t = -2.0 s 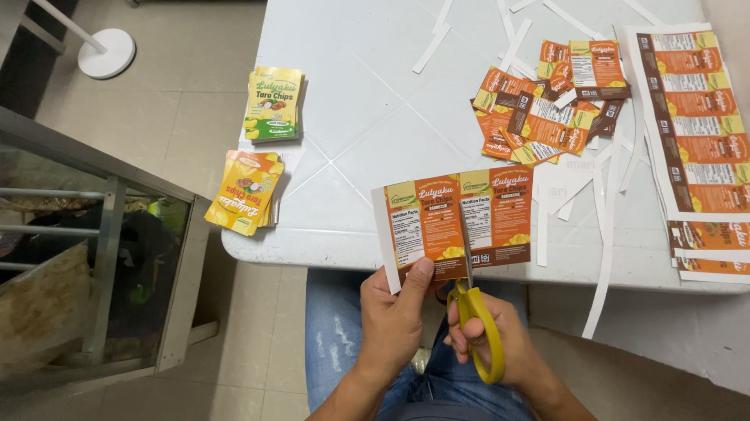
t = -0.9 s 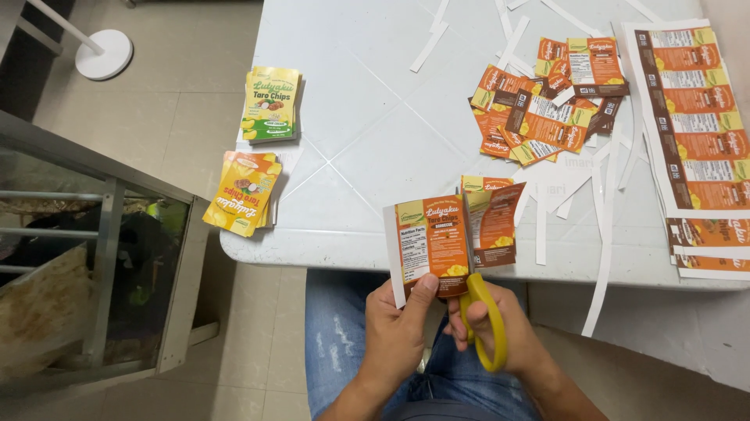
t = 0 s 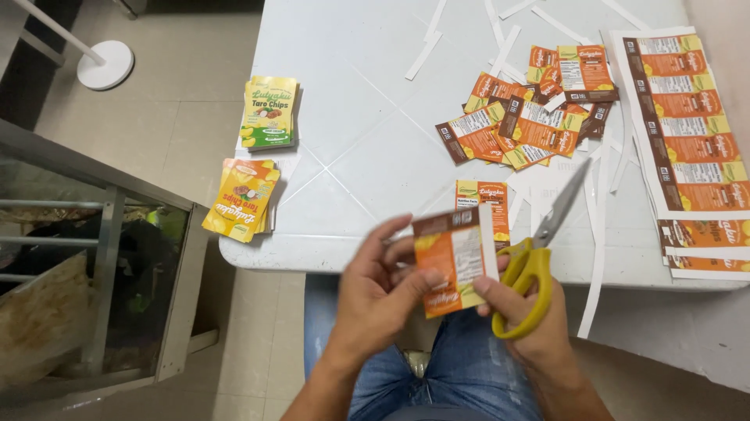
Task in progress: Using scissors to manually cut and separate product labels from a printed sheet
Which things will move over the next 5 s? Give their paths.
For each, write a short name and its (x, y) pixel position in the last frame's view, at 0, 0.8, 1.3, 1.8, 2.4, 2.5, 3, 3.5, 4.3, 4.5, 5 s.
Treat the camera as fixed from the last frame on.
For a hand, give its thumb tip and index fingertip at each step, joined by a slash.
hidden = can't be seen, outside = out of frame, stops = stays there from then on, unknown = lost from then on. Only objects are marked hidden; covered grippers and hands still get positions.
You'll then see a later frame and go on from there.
yellow-handled scissors: (537, 246) (472, 300) (469, 293) (470, 294) (469, 296) (469, 297) (476, 295) (473, 295) (478, 293) stops
orange product label with white margin: (454, 261) (404, 200) (417, 208) (418, 210) (421, 210) (421, 211) (433, 230) (431, 232) (439, 245) (438, 245) (445, 253)
left hand: (439, 275)/(423, 229) (418, 225)/(424, 214) (427, 234)/(435, 224) (429, 234)/(438, 225) (432, 237)/(440, 228) (431, 237)/(440, 227) (439, 254)/(449, 255) (439, 256)/(448, 258) (445, 267)/(457, 273) (445, 267)/(456, 276) (452, 276)/(464, 285)
right hand: (475, 282)/(490, 267) (490, 348)/(447, 326) (485, 340)/(448, 326) (477, 335)/(451, 327) (464, 334)/(454, 332) (467, 334)/(453, 333) (483, 334)/(453, 328) (475, 333)/(454, 329) (480, 331)/(456, 324) (480, 330)/(455, 324) (487, 326)/(457, 323)

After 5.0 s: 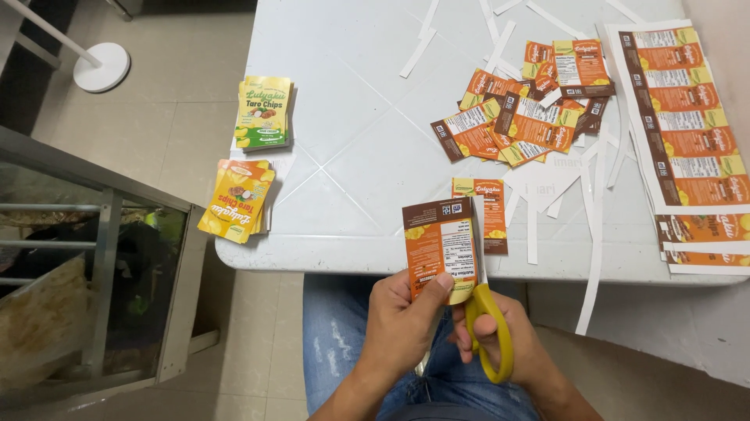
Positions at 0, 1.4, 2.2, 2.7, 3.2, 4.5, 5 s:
yellow-handled scissors: (480, 288) (651, 277) (639, 319) (599, 337) (602, 351) (694, 414) (693, 411)
orange product label with white margin: (442, 251) hidden hidden (499, 105) (512, 69) stops
orange product label: (486, 214) (486, 214) (486, 214) (486, 214) (484, 213) (461, 40) (461, 40)
long white paper strip: hidden hidden hidden hidden hidden (674, 91) (621, 100)
left hand: (449, 275)/(462, 284) (584, 239)/(578, 177) (574, 224)/(571, 176) (530, 104)/(550, 99) (497, 261)/(458, 162) (649, 163)/(645, 160) (662, 177)/(654, 175)
right hand: (486, 325)/(456, 321) (705, 302)/(605, 314) (679, 349)/(596, 351) (606, 346)/(583, 360) (585, 368)/(555, 368) outside outside/(634, 418)

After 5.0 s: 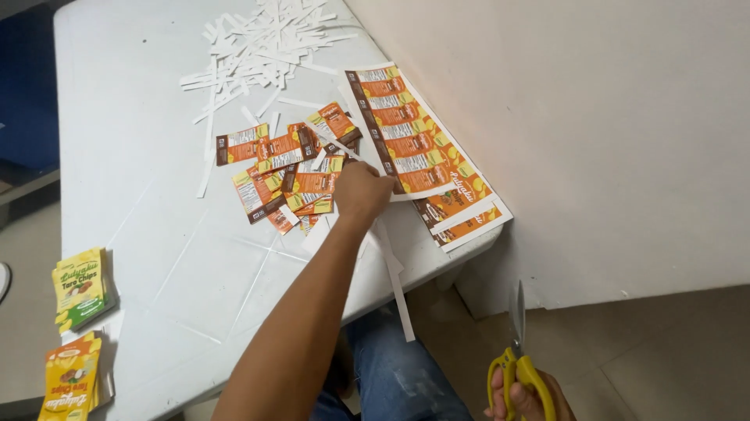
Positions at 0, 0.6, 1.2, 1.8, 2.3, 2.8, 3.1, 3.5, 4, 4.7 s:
yellow-handled scissors: (518, 354) (470, 232) (296, 264) (305, 359) (269, 367) (269, 366) (271, 365) (277, 364) (282, 362) (275, 362)
printed sheet of four orange labels: (400, 130) (324, 329) (211, 309) (134, 369) (131, 389) (127, 394) (128, 396) (128, 395) (128, 396) (155, 412)
long white paper strip: (342, 147) (330, 159) stops
left hand: (391, 189)/(387, 190) (192, 366)/(205, 360) outside/(155, 378) (131, 397)/(131, 385) (131, 415)/(120, 395) (131, 420)/(120, 400) outside/(118, 400) outside/(121, 402) outside/(122, 402) outside/(141, 418)
right hand: (512, 383)/(491, 384) (440, 278)/(446, 253) (252, 291)/(281, 292) (311, 407)/(312, 387) (267, 409)/(282, 398) (268, 407)/(280, 396) (269, 408)/(283, 400) (274, 406)/(288, 400) (278, 401)/(292, 400) (271, 403)/(285, 401)

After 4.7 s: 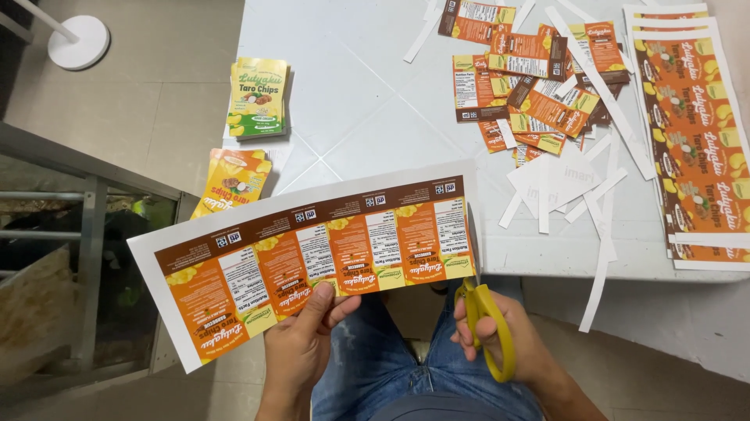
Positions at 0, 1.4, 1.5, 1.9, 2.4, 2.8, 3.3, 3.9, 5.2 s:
yellow-handled scissors: (478, 284) (485, 285) (485, 285) (485, 282) (483, 274) (503, 237) (501, 217) (484, 281) (478, 289)
printed sheet of four orange labels: (316, 262) (323, 286) (324, 286) (325, 284) (328, 288) (331, 239) (359, 133) (383, 152) (390, 141)
left hand: (324, 289)/(306, 262) (331, 310)/(321, 288) (331, 309)/(324, 291) (333, 309)/(322, 288) (333, 311)/(326, 290) (335, 274)/(348, 277) (398, 207)/(323, 171) (375, 181)/(354, 141) (382, 193)/(358, 150)
right hand: (489, 328)/(455, 321) (483, 323)/(459, 318) (483, 322)/(458, 318) (477, 322)/(459, 319) (474, 313)/(462, 314) (479, 280)/(476, 270) (511, 227)/(476, 249) (492, 324)/(464, 311) (488, 334)/(455, 320)

